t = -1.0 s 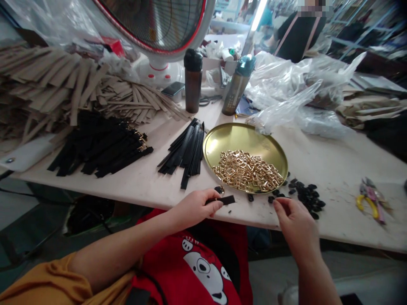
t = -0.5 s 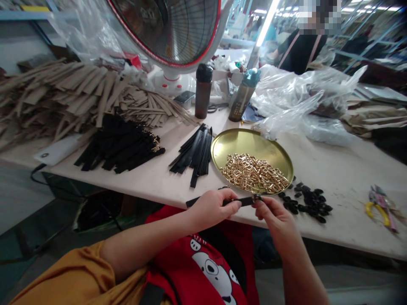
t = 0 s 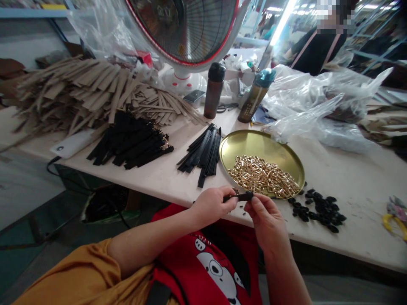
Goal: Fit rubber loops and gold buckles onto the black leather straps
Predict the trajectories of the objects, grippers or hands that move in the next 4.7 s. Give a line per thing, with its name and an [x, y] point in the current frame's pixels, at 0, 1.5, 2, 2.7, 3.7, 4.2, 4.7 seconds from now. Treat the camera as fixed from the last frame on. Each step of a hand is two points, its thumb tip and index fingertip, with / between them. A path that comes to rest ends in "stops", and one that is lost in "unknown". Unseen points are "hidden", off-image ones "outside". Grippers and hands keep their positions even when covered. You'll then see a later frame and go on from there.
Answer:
black leather strap: [229, 198] [227, 201] [228, 204] [221, 216] [216, 228] [216, 242] [218, 232]
black rubber loop: [249, 196] [240, 202] [235, 206] hidden hidden hidden hidden
gold buckle: hidden hidden hidden hidden [237, 231] [237, 245] [236, 236]
left hand: [236, 200]/[236, 204] [237, 203]/[239, 205] [230, 205]/[228, 199] [223, 223]/[222, 217] [218, 230]/[218, 228] [214, 242]/[220, 243] [218, 235]/[211, 239]
right hand: [254, 199]/[252, 197] [245, 200]/[242, 198] [248, 201]/[238, 200] [239, 211]/[236, 217] [222, 224]/[224, 226] [221, 239]/[223, 244] [225, 225]/[223, 227]

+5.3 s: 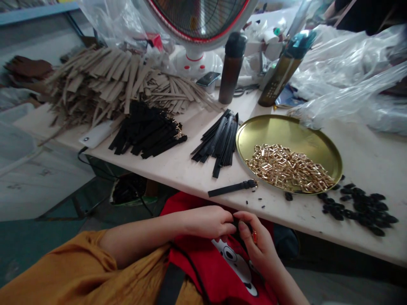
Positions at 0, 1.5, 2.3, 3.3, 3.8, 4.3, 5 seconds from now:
black leather strap: [235, 223] [239, 196] [240, 204] [240, 187] [239, 186] [125, 123] hidden
black leather strap with gold buckle: [233, 188] [239, 186] [240, 188] [240, 181] [239, 181] [131, 121] hidden
left hand: [236, 231]/[230, 240] [237, 198]/[231, 206] [240, 201]/[233, 211] [238, 186]/[234, 182] [230, 181]/[233, 174] [151, 120]/[150, 116] [209, 148]/[207, 147]
right hand: [241, 225]/[235, 217] [251, 190]/[243, 182] [252, 194]/[243, 185] [260, 184]/[257, 177] unknown

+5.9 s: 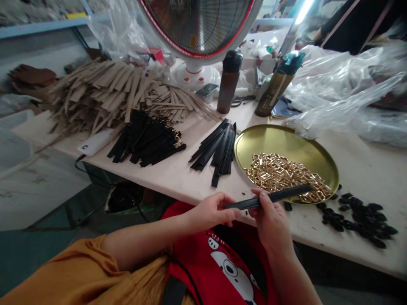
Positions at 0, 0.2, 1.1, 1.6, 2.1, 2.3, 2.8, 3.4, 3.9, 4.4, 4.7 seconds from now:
black leather strap: [268, 197] [266, 198] [266, 215] [264, 213] [220, 194] [225, 216] [227, 218] [235, 216] [223, 219] stops
left hand: [240, 216]/[236, 208] [238, 210]/[233, 209] [234, 203]/[230, 203] [231, 197]/[227, 198] [238, 174]/[243, 178] [246, 204]/[254, 200] [249, 205]/[255, 203] [260, 203]/[262, 200] [245, 205]/[250, 201] [242, 202]/[246, 204] [244, 203]/[246, 205]
right hand: [262, 194]/[252, 191] [262, 194]/[252, 192] [261, 211]/[258, 210] [260, 214]/[258, 208] [268, 224]/[265, 209] [305, 215]/[304, 208] outside [372, 205]/[370, 199] [357, 199]/[348, 193] [376, 207]/[373, 206] [346, 199]/[345, 197]

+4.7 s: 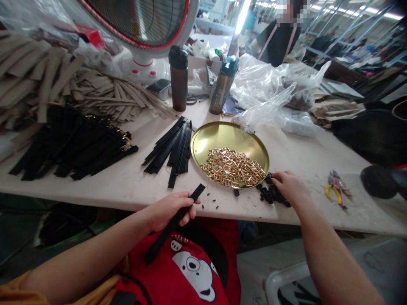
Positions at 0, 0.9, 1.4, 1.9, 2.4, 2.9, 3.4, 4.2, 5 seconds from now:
black leather strap: [176, 221] [171, 225] [173, 224] [174, 223] [178, 226] [183, 202] [189, 205] [193, 210] [179, 192]
black rubber loop: hidden hidden hidden [280, 179] [213, 193] [209, 189] [206, 196] [203, 206] hidden
left hand: [195, 201]/[198, 203] [192, 204]/[194, 207] [193, 204]/[194, 207] [196, 203]/[199, 208] [193, 206]/[204, 205] [194, 195]/[198, 202] [192, 204]/[192, 211] [193, 211]/[191, 218] [189, 189]/[193, 192]
right hand: [273, 179]/[273, 178] [298, 188]/[297, 191] [289, 184]/[286, 180] [280, 181]/[278, 178] [215, 193]/[213, 190] [211, 190]/[212, 190] [205, 198]/[207, 192] [205, 205]/[205, 202] [222, 171]/[219, 174]

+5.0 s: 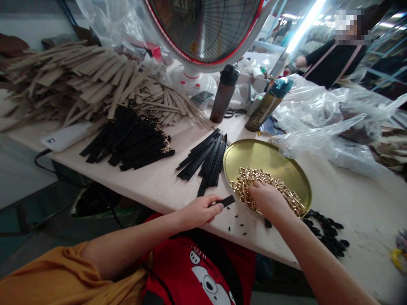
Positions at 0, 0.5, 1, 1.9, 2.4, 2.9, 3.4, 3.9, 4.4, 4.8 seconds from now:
black leather strap: [213, 207] [214, 209] [214, 210] [219, 219] [223, 219] [222, 224] [224, 223] [224, 226] [221, 228] [220, 223]
gold buckle: hidden [237, 204] [229, 223] [232, 215] [227, 222] [226, 224] [230, 227] [228, 228] [226, 230] [225, 224]
left hand: [226, 208]/[226, 210] [225, 210]/[225, 215] [229, 216]/[226, 216] [227, 223]/[223, 224] [227, 225]/[223, 232] [228, 232]/[227, 234] [230, 227]/[224, 235] stops
right hand: [256, 193]/[251, 195] [237, 208]/[239, 208] [231, 215]/[230, 217] [237, 216]/[238, 212] [233, 220]/[232, 222] [230, 227]/[232, 226] [235, 222]/[233, 225] [231, 229]/[230, 229] [232, 226]/[229, 234] [230, 224]/[232, 230]

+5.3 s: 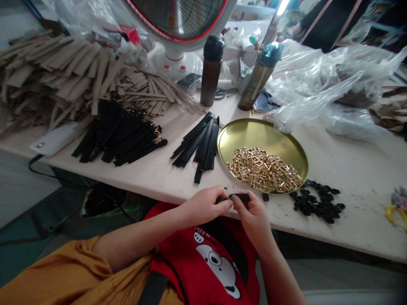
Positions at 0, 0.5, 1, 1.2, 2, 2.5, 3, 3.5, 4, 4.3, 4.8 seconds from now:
black leather strap: [225, 199] [223, 199] [222, 204] [219, 202] [220, 180] [216, 183] [217, 187] [214, 191] [223, 196] [218, 195] [216, 208]
black rubber loop: hidden hidden hidden hidden hidden hidden hidden hidden [254, 195] [241, 195] [235, 208]
gold buckle: [230, 199] [229, 200] [228, 203] [224, 203] [227, 179] [224, 180] [224, 185] [223, 187] hidden hidden hidden
left hand: [233, 203]/[224, 206] [230, 202]/[224, 207] [229, 209]/[222, 211] [227, 205]/[228, 198] [229, 180]/[230, 182] [226, 182]/[229, 178] [227, 186]/[229, 185] [226, 188]/[228, 188] [236, 196]/[233, 198] [229, 197]/[229, 200] [222, 211]/[223, 215]
right hand: [232, 197]/[232, 199] [232, 200]/[229, 201] [231, 207]/[230, 204] [233, 211]/[228, 206] [251, 176]/[249, 177] [246, 178]/[246, 175] [247, 180]/[244, 178] [276, 199]/[276, 199] [257, 198]/[255, 198] [244, 197]/[242, 196] [240, 206]/[239, 205]

